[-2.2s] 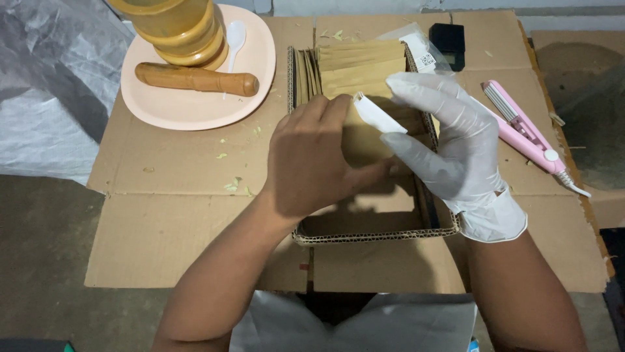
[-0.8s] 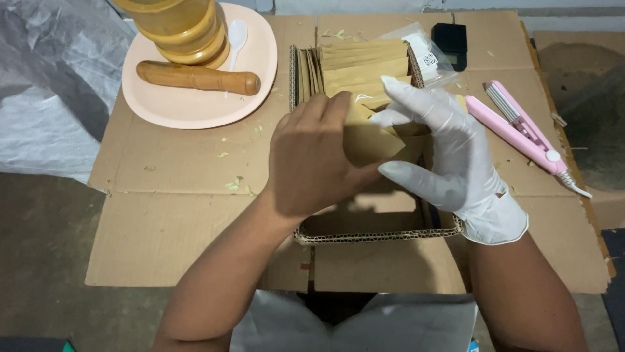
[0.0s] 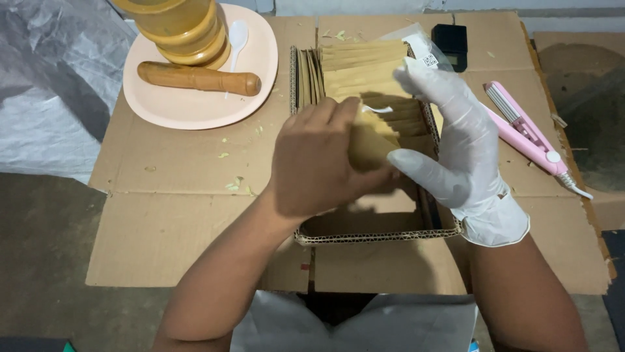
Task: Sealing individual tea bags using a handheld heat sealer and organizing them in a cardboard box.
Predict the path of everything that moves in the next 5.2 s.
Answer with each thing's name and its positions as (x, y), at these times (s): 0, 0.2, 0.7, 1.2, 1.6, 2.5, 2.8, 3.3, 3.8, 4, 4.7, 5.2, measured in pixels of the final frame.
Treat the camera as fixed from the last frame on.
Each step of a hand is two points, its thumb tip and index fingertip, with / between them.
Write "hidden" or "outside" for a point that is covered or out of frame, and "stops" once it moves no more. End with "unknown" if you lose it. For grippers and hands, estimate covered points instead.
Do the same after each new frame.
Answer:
brown paper pouch: (370, 144) (372, 149) (369, 148) (370, 146) (371, 143) (367, 142) (363, 137) (368, 137) (377, 153) (377, 154) (384, 149) (391, 147)
left hand: (408, 173)/(361, 108) (398, 183)/(366, 104) (406, 180)/(359, 119) (401, 181)/(364, 106) (401, 177)/(358, 102) (395, 170)/(356, 100) (385, 154)/(348, 99) (381, 138)/(347, 89) (368, 150)/(363, 136) (369, 155)/(358, 138) (354, 169)/(343, 127) (303, 164)/(320, 171)
right hand: (395, 156)/(413, 70) (381, 161)/(387, 79) (384, 154)/(391, 90) (383, 154)/(393, 75) (378, 160)/(375, 100) (383, 152)/(393, 86) (384, 137)/(391, 92) (405, 110)/(405, 92) (401, 123)/(400, 110) (399, 126)/(401, 110) (407, 124)/(413, 116) (404, 136)/(406, 93)

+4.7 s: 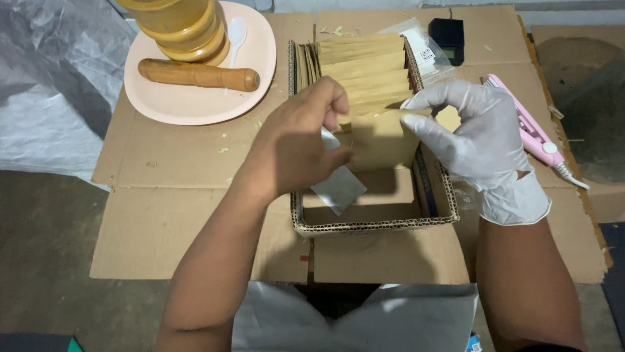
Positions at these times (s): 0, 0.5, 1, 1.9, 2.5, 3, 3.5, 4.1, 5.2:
brown paper pouch: (382, 140) (388, 138) (385, 138) (381, 142) (374, 142) (371, 144) (371, 146) (370, 145) (375, 146)
bunch of white tea bags: (338, 183) (339, 183) (340, 180) (329, 156) (328, 147) (330, 160) (329, 165) (329, 165) (323, 165)
left hand: (352, 160)/(341, 118) (303, 157)/(319, 163) (301, 155)/(323, 158) (296, 140)/(316, 136) (350, 152)/(355, 125) (356, 134)/(364, 118) (359, 132)/(363, 119) (363, 137)/(362, 109) (496, 164)/(489, 100)
right hand: (404, 114)/(410, 106) (401, 126)/(402, 84) (389, 133)/(394, 94) (380, 132)/(385, 103) (373, 135)/(379, 103) (382, 127)/(380, 106) (384, 126)/(386, 115) (389, 123)/(393, 106) (499, 124)/(505, 85)

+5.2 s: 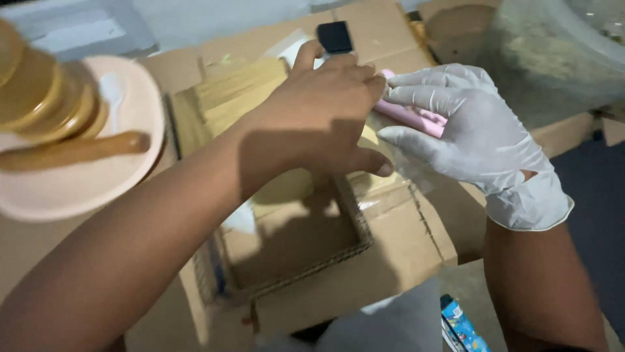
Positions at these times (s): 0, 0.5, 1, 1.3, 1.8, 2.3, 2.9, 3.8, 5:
brown paper pouch: (283, 190) (283, 190) (283, 190) (283, 190) (283, 190) (283, 190) (283, 190) (283, 190) (280, 177)
pink handheld heat sealer: (415, 112) (415, 112) (424, 112) (422, 110) (423, 112) (413, 111) (415, 110) (324, 112) (318, 139)
left hand: (393, 175)/(371, 109) (419, 140)/(410, 97) (401, 124)/(402, 88) (388, 114)/(385, 104) (380, 95)/(391, 89) (381, 105)/(386, 83) (374, 120)/(397, 79) (262, 195)/(213, 107) (256, 181)/(254, 189)
right hand: (385, 134)/(379, 93) (416, 113)/(431, 78) (412, 104)/(427, 82) (419, 108)/(426, 93) (416, 114)/(429, 93) (424, 126)/(423, 92) (419, 125)/(417, 97) (311, 145)/(291, 83) (290, 168)/(290, 127)

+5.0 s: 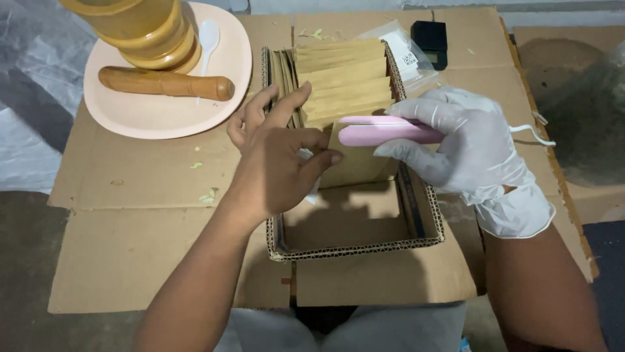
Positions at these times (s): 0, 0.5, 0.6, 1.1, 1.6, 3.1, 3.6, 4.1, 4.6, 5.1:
brown paper pouch: (357, 158) (356, 160) (356, 159) (356, 161) (352, 160) (338, 159) (337, 159) (342, 153) (349, 156) (358, 156)
pink handheld heat sealer: (405, 131) (400, 133) (400, 133) (399, 133) (387, 131) (367, 123) (367, 117) (373, 117) (389, 121) (387, 125)
left hand: (338, 154)/(331, 162) (338, 156)/(337, 161) (339, 156)/(338, 160) (339, 156)/(338, 159) (339, 159)/(330, 161) (343, 158)/(331, 125) (350, 132)/(334, 86) (349, 147)/(332, 130) (346, 144)/(347, 128) (352, 159)/(343, 145)
right hand: (378, 150)/(388, 110) (374, 153)/(386, 105) (373, 153)/(384, 106) (373, 150)/(382, 108) (370, 144)/(379, 112) (347, 140)/(364, 100) (348, 132)/(364, 99) (359, 131)/(373, 99) (386, 125)/(391, 130) (411, 100)/(395, 133)

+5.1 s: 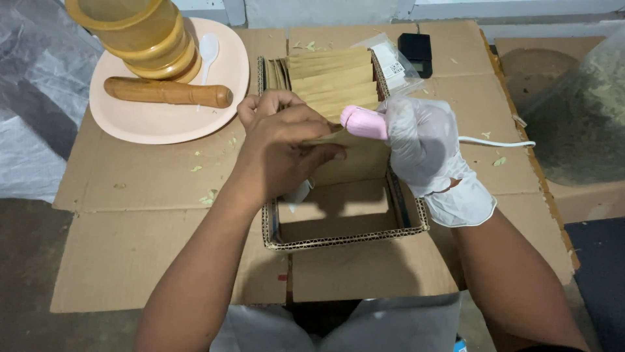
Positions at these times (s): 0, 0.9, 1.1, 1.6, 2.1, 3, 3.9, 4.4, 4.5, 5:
brown paper pouch: (350, 154) (352, 159) (356, 159) (356, 174) (352, 171) (350, 169) (349, 164) (351, 167) (344, 172) (346, 164)
pink handheld heat sealer: (375, 125) (378, 131) (381, 131) (373, 142) (366, 144) (367, 142) (370, 140) (372, 141) (369, 135) (363, 138)
left hand: (343, 157)/(335, 144) (345, 155)/(334, 149) (346, 156)/(339, 142) (350, 186)/(348, 105) (345, 165)/(353, 135) (344, 160)/(353, 130) (342, 153)/(345, 128) (341, 162)/(335, 135) (349, 168)/(343, 98) (341, 164)/(339, 126)
right hand: (395, 101)/(382, 133) (361, 107)/(416, 135) (399, 97)/(424, 142) (365, 124)/(405, 154) (371, 123)/(384, 129) (376, 110)/(373, 99) (382, 129)/(383, 137) (371, 140)/(378, 145) (374, 128)/(403, 153) (369, 130)/(389, 148)

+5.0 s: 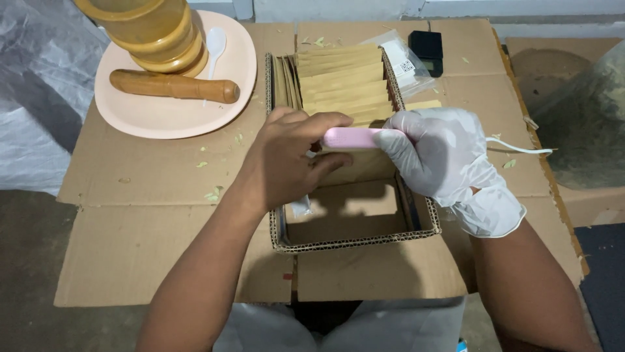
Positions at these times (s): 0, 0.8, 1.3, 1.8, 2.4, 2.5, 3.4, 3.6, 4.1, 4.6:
left hand: (349, 163)/(349, 125) (346, 154)/(365, 104) (352, 158)/(363, 131) stops

